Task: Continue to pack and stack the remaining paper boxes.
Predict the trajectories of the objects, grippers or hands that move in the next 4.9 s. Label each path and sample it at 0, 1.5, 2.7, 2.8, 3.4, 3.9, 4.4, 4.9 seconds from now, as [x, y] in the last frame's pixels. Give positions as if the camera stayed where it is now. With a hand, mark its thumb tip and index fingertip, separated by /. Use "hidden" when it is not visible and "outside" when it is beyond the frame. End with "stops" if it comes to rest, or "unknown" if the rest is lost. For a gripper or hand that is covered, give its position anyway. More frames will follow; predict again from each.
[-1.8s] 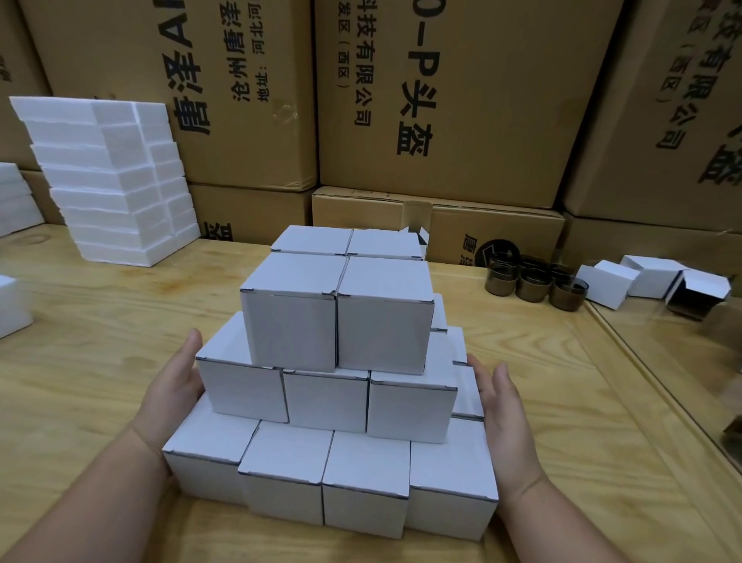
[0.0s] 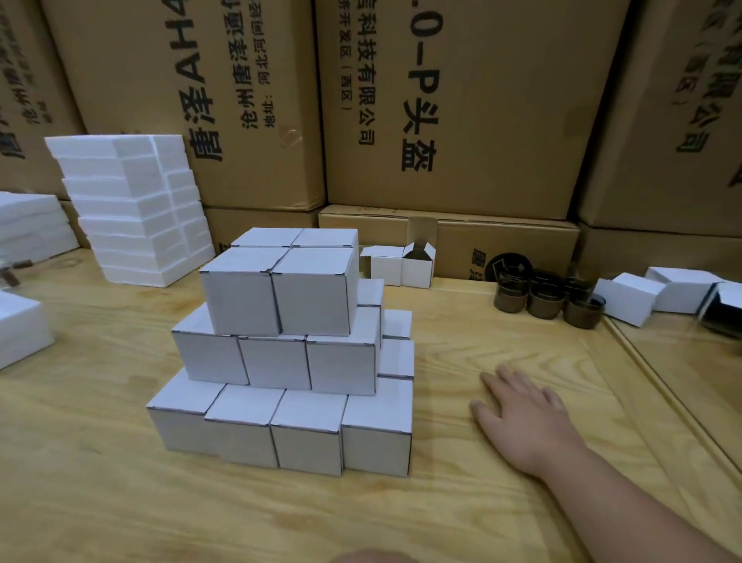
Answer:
small white paper box: [417, 267] hidden [530, 372] [525, 373] [514, 369] [529, 377] [524, 390] [520, 383]
brown glass jar: [583, 310] [583, 310] [583, 310] [583, 310] [584, 321] [606, 348] [528, 340] [555, 342]

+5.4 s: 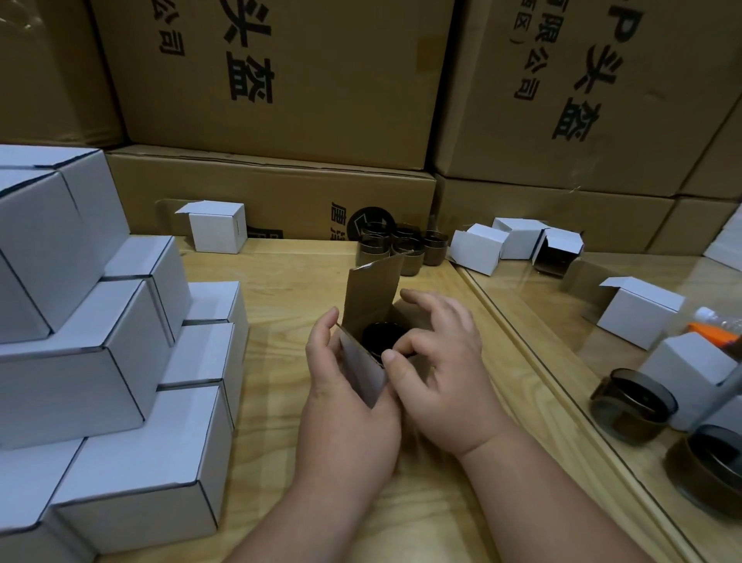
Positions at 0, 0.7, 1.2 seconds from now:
left hand: [404, 363]/[337, 304] [380, 371]/[393, 334] [375, 353]/[377, 330]
right hand: [388, 353]/[388, 365] [421, 338]/[412, 293] [401, 345]/[400, 321]

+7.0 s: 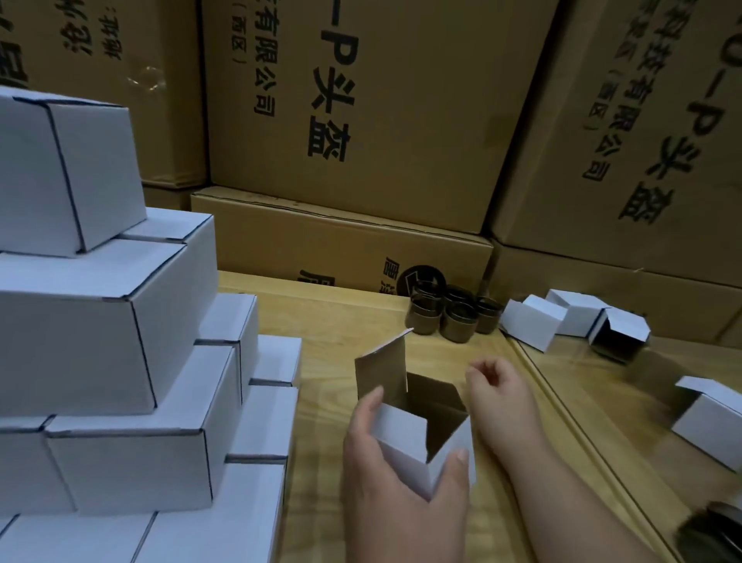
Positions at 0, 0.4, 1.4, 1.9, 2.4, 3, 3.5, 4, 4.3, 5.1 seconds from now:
small white paper box: hidden [429, 444] [444, 438] [458, 457] [445, 455] [454, 463] [449, 458] [452, 456] [468, 468] [459, 465]
brown glass jar: [458, 323] [458, 323] [546, 444] [541, 430] [517, 420] [482, 428] [468, 433] [455, 447] [470, 453] [465, 444]

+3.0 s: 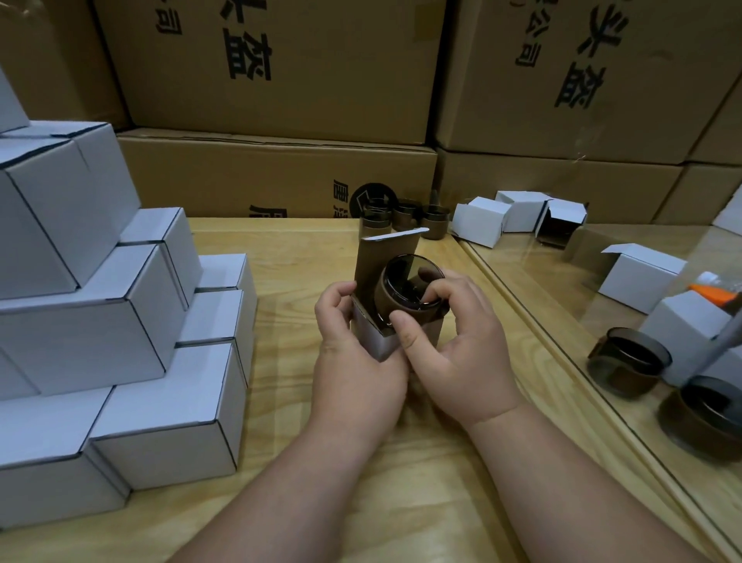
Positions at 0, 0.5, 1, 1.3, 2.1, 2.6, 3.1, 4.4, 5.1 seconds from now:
small white paper box: [392, 327] [389, 326] [389, 322] [406, 331] [398, 331] [394, 335] [392, 331] [326, 293] [326, 293]
brown glass jar: [410, 293] [400, 300] [391, 315] [404, 317] [400, 311] hidden hidden hidden hidden
left hand: [414, 333]/[358, 284] [408, 343]/[363, 280] [415, 328]/[360, 274] [416, 342]/[384, 267] [400, 325]/[403, 318] [378, 308]/[391, 295] [373, 315]/[364, 288] [415, 347]/[435, 337] unknown
right hand: [402, 315]/[420, 302] [395, 323]/[409, 323] [396, 316]/[396, 336] [461, 281]/[455, 253] [430, 313]/[437, 262] [424, 302]/[424, 290] [410, 321]/[419, 303] [434, 288]/[429, 244] [443, 229]/[460, 195]

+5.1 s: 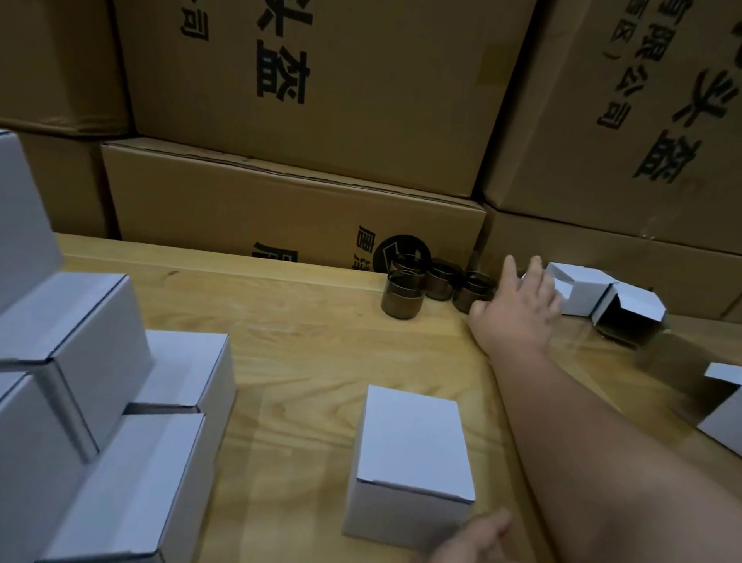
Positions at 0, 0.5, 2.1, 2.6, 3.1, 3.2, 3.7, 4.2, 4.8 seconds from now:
small white paper box: [554, 290] [586, 311] hidden hidden [524, 502] [537, 519] hidden hidden hidden
brown glass jar: [473, 293] [473, 293] [473, 293] hidden hidden hidden hidden [577, 444] [622, 411]
brown glass jar: [402, 296] [402, 296] [402, 296] [402, 296] [408, 308] [411, 317] [440, 370] [455, 404] [455, 404]
brown glass jar: [407, 270] [407, 270] [407, 270] [412, 272] [418, 274] [422, 281] [462, 328] [512, 384] [512, 384]
right hand: [487, 305]/[512, 266] [542, 323]/[557, 316] [450, 312]/[483, 273] [410, 270]/[428, 244] [425, 292]/[423, 277] [428, 298]/[425, 286] [467, 325]/[465, 334] [568, 459]/[571, 411] [625, 411]/[653, 411]

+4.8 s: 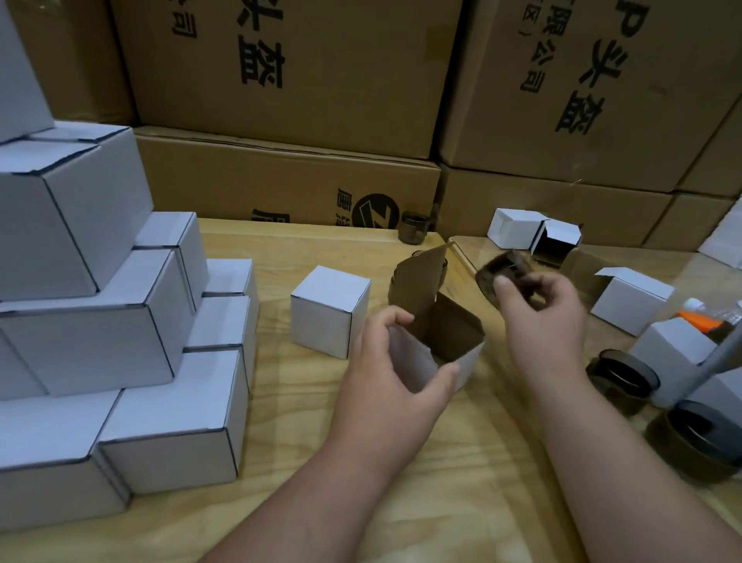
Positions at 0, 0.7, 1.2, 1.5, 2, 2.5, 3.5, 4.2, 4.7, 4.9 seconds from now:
small white paper box: [435, 346] [435, 350] [433, 354] [429, 353] [422, 351] [434, 350] [432, 352] [428, 351] [449, 318] [433, 242]
brown glass jar: [506, 280] [435, 254] [453, 290] [427, 322] [422, 332] [438, 339] hidden hidden hidden hidden
left hand: [459, 373]/[417, 319] [457, 371]/[409, 320] [439, 360]/[401, 301] [427, 357]/[389, 280] [427, 359]/[400, 311] [431, 356]/[418, 322] [439, 351]/[408, 321] [427, 346]/[402, 297] [408, 333]/[396, 299] [423, 356]/[417, 327]
right hand: [504, 277]/[519, 274] [442, 259]/[456, 265] [443, 294]/[462, 291] [421, 331]/[439, 333] [416, 326]/[422, 350] [480, 288]/[456, 270] [441, 316]/[431, 298] [441, 351]/[441, 339] [462, 323]/[481, 295] [463, 244]/[481, 225]

